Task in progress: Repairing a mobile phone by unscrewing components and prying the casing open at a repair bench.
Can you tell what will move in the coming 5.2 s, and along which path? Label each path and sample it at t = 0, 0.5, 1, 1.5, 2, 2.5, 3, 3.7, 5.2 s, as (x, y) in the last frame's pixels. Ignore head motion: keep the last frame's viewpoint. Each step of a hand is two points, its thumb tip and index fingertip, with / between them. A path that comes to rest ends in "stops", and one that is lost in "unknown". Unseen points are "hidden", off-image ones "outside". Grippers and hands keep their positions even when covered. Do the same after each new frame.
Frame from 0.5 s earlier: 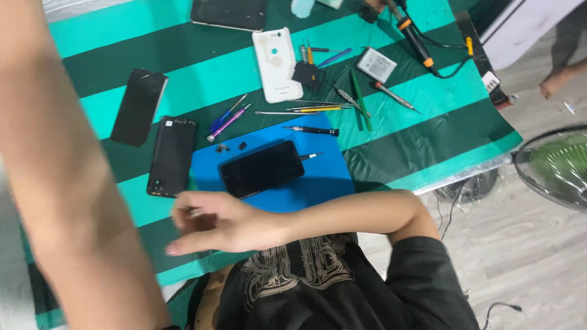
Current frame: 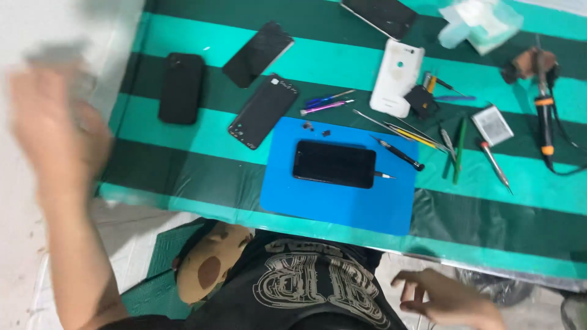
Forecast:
smartphone with black screen and silver back: (334, 164) (334, 164) (336, 163) (337, 162) (344, 148) (336, 143) (343, 156) (352, 166) (345, 158)
black precision screwdriver: (399, 153) (399, 153) (391, 146) (397, 138) (447, 118) (434, 124) (444, 121) (453, 128) (440, 131)
left hand: (79, 110)/(91, 67) (272, 181)/(274, 173) (329, 185)/(342, 145) (331, 181)/(349, 145) (343, 165)/(354, 133) (340, 150)/(348, 133) (336, 174)/(349, 138) (348, 174)/(360, 155) (343, 178)/(355, 144)
right hand: (401, 305)/(392, 286) (383, 292)/(386, 300) (399, 147)/(403, 140) (389, 139)/(389, 131) (436, 117)/(462, 109) (438, 118)/(467, 99) (447, 112)/(474, 97) (457, 121)/(495, 112) (427, 129)/(467, 104)

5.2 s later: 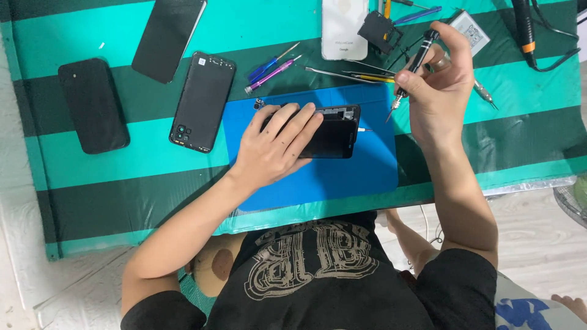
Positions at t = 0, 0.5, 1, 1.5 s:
black precision screwdriver: (412, 71) (396, 69) (399, 69) (412, 73)
right hand: (397, 72)/(436, 27) (394, 74)/(421, 28) (397, 73)/(421, 29) (395, 64)/(430, 29)

